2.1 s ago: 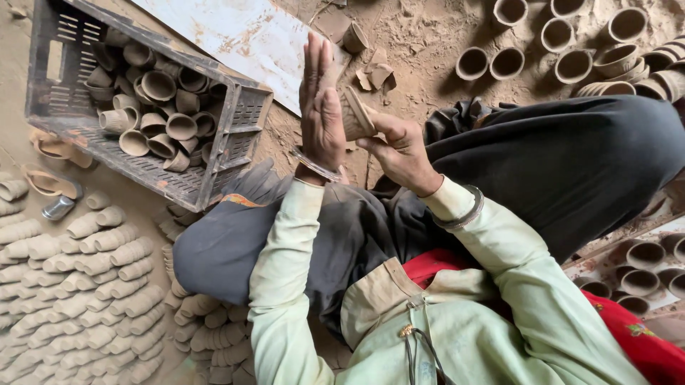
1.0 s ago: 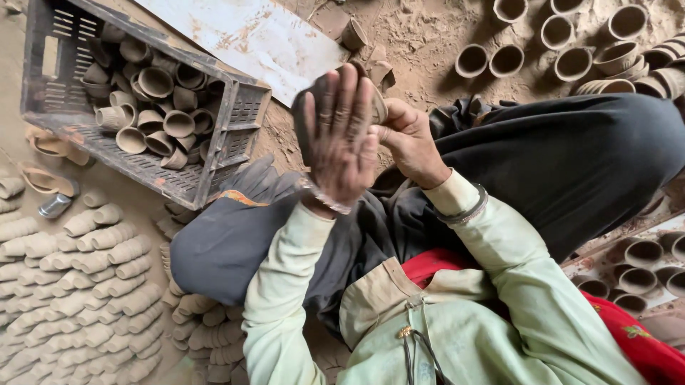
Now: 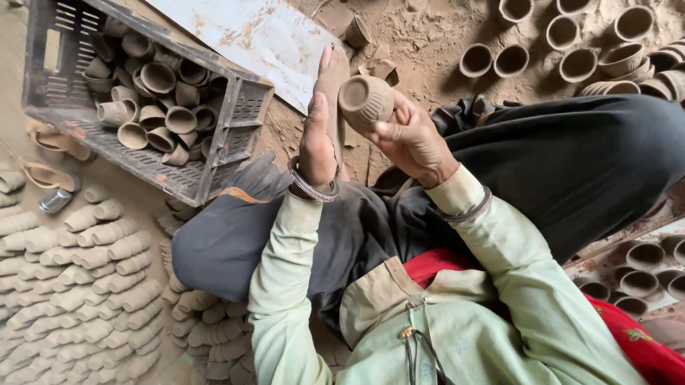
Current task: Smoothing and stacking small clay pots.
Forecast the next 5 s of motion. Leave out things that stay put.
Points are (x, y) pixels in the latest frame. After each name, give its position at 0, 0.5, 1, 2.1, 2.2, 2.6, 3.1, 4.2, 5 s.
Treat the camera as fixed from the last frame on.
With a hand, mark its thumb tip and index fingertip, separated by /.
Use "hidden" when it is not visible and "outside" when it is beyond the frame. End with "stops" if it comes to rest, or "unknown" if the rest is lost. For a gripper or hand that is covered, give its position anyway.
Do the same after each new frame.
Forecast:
small patterned clay pot: (366, 101) (367, 100) (361, 113) (372, 98) (374, 99) (379, 99) (370, 109) hidden (378, 109)
dusty sandpaper sheet: (334, 96) (336, 91) (336, 79) (325, 100) (334, 102) (338, 93) (350, 90) (341, 119) (336, 110)
left hand: (317, 96)/(325, 54) (323, 100)/(330, 56) (343, 93)/(335, 46) (354, 123)/(342, 69) (379, 121)/(373, 72) (365, 106)/(361, 63) (339, 110)/(353, 65) (379, 134)/(378, 99) (364, 115)/(363, 83)
right hand: (384, 115)/(365, 85) (378, 119)/(365, 85) (363, 135)/(361, 120) (372, 127)/(368, 104) (370, 129)/(367, 111) (371, 130)/(371, 117) (367, 137)/(363, 108) (375, 133)/(372, 116) (375, 136)/(371, 119)

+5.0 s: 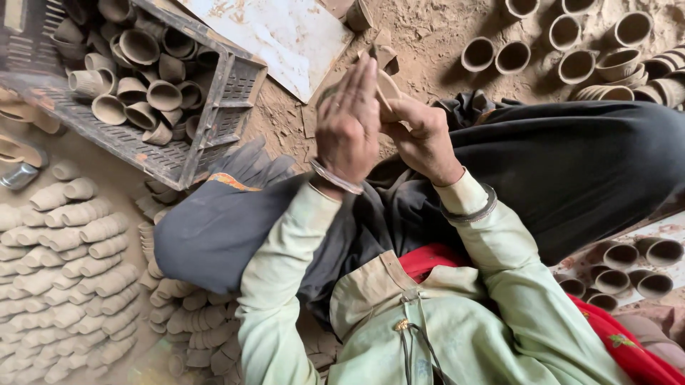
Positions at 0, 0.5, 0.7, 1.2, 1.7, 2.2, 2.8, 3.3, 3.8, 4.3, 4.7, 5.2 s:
small patterned clay pot: (385, 96) (367, 105) (369, 104) (373, 101) (378, 98) (386, 86) (368, 105) (366, 107) (365, 108) (363, 109) (368, 107) (376, 105)
dusty sandpaper sheet: (340, 94) (344, 91) (340, 110) (340, 82) (315, 91) (330, 113) (335, 88) (338, 105) (338, 113) (334, 96) (341, 102) (322, 80)
left hand: (370, 101)/(371, 67) (342, 95)/(356, 77) (387, 124)/(386, 86) (355, 100)/(354, 66) (359, 102)/(357, 67) (375, 122)/(367, 88) (337, 113)/(343, 112) (381, 122)/(382, 82) (377, 115)/(372, 80) (329, 95)/(347, 82) (372, 117)/(367, 82) (309, 74)/(322, 59)
right hand: (379, 125)/(377, 107) (376, 135)/(369, 110) (377, 130)/(379, 120) (379, 129)/(376, 111) (379, 119)/(380, 108) (381, 119)/(379, 107) (373, 134)/(365, 104) (377, 126)/(376, 112) (381, 124)/(380, 117) (371, 139)/(365, 109) (370, 132)/(365, 118) (385, 130)/(374, 97)

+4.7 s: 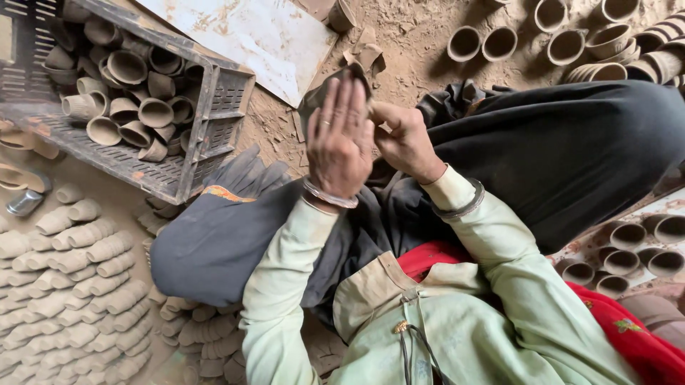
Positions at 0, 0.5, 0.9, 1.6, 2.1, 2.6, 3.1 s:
small patterned clay pot: (359, 104) (366, 101) (422, 92) (392, 139) (374, 111) (368, 116) (365, 133)
dusty sandpaper sheet: (332, 101) (313, 80) (311, 75) (306, 79) (311, 84) (360, 145) (311, 136)
left hand: (364, 114)/(357, 79) (299, 74)/(312, 58) (287, 74)/(296, 59) (277, 78)/(290, 56) (346, 117)/(338, 70) (381, 152)/(373, 114) (363, 161)/(373, 143)
right hand: (364, 130)/(358, 116) (377, 127)/(364, 95) (457, 58)/(406, 55) (390, 94)/(368, 125) (397, 72)/(362, 89) (392, 96)/(367, 93) (379, 97)/(363, 114)

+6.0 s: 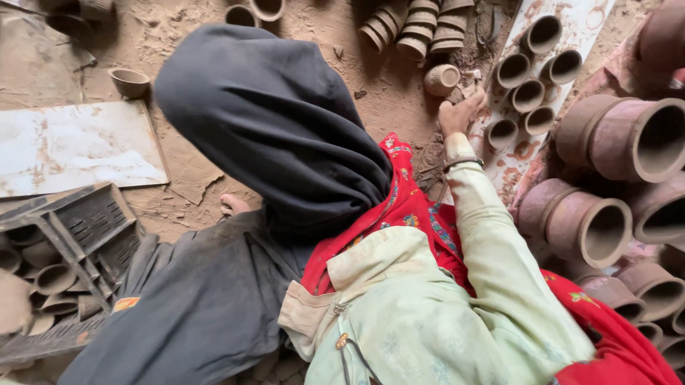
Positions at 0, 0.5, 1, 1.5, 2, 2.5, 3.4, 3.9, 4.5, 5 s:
small patterned clay pot: hidden hidden (40, 55) (106, 58) (79, 148) (187, 266) (224, 266) (215, 262) (227, 266) (216, 258)
dusty sandpaper sheet: (13, 302) (32, 238) (18, 257) (81, 253) (77, 281) (121, 312) (161, 339) outside outside outside
left hand: outside outside outside (44, 273)/(54, 247) (41, 308)/(49, 274) (93, 347)/(84, 313) outside/(132, 347) outside outside outside

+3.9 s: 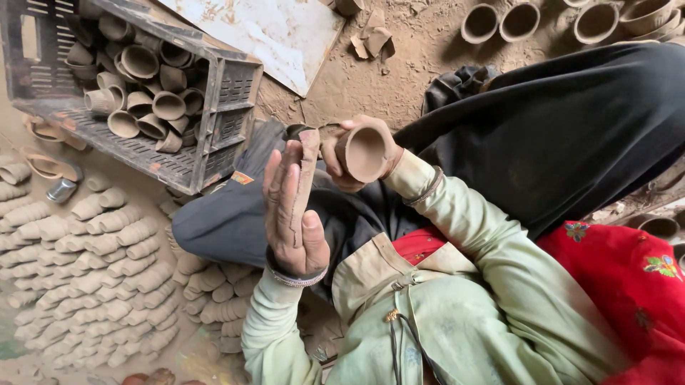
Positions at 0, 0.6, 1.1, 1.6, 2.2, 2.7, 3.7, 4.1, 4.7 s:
small patterned clay pot: (362, 154) (363, 163) (352, 150) (357, 122) (364, 81) (362, 81) (343, 101) hidden hidden
dusty sandpaper sheet: (304, 184) (271, 196) (271, 193) (290, 138) (327, 86) (338, 49) (322, 35) (366, 63) (365, 82)
left hand: (306, 213)/(291, 167) (273, 222)/(253, 179) (272, 223)/(250, 183) (364, 168)/(369, 129) (412, 133)/(429, 109) (330, 60)/outside (309, 34)/outside (387, 98)/(399, 55) (344, 64)/(323, 7)
right hand: (345, 121)/(338, 170) (341, 135)/(341, 182) (338, 116)/(326, 162) (339, 97)/(314, 108) (343, 80)/(339, 76) (362, 70)/(355, 36) (330, 74)/(349, 67) (336, 75)/(352, 75) (329, 77)/(339, 74)

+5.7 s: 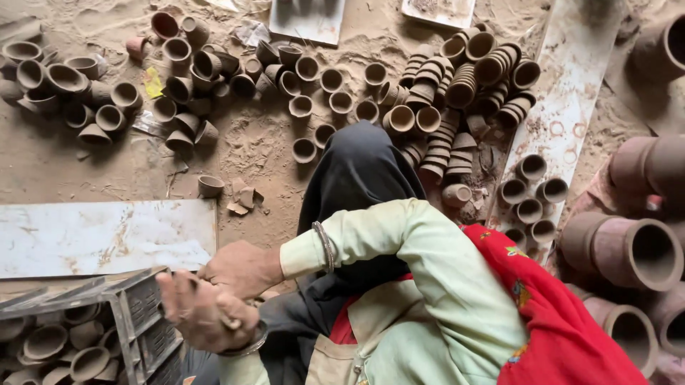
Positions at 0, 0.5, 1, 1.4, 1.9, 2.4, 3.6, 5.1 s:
small patterned clay pot: hidden (214, 301) (232, 294) (239, 278) (247, 263) (222, 254) (232, 214) (216, 229)
dusty sandpaper sheet: (187, 283) (161, 293) (215, 266) (201, 301) (258, 291) (228, 303) (220, 279) (218, 273)
left hand: (224, 296)/(208, 273) (167, 286)/(153, 259) (183, 265)/(191, 239) (182, 284)/(161, 256) (180, 275)/(188, 254) (180, 315)/(176, 288) (258, 257)/(238, 240) (244, 258)/(229, 242)
right hand: (202, 298)/(219, 287) (202, 298)/(223, 286) (231, 298)/(237, 273) (226, 278)/(224, 274) (235, 244)/(231, 260) (210, 227)/(198, 272) (231, 187)/(221, 196) (216, 201)/(203, 222)

